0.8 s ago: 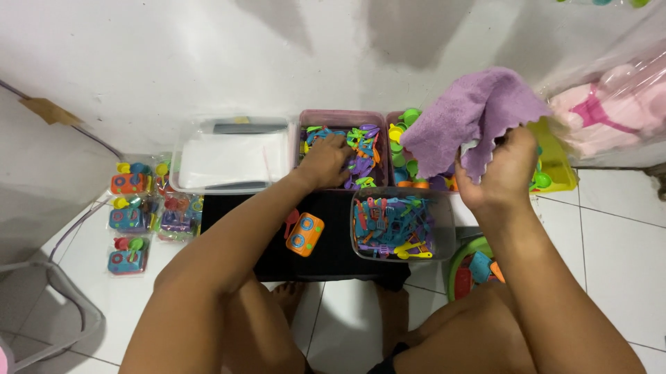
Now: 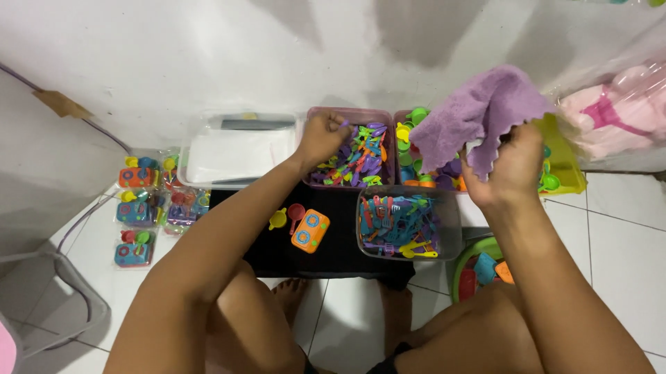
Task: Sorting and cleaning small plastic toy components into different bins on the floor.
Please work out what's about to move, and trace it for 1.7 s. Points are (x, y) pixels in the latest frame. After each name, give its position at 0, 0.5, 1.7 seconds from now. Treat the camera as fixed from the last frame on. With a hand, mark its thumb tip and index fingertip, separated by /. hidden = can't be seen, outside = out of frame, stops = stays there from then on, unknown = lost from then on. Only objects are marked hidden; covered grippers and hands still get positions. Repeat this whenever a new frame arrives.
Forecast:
purple cleaning cloth: (483, 114) (373, 135) (349, 127)
left hand: (350, 130)/(347, 127) (363, 119)/(374, 118) (329, 105)/(351, 103)
right hand: (472, 117)/(464, 114) (383, 141)/(374, 123) (355, 147)/(348, 134)

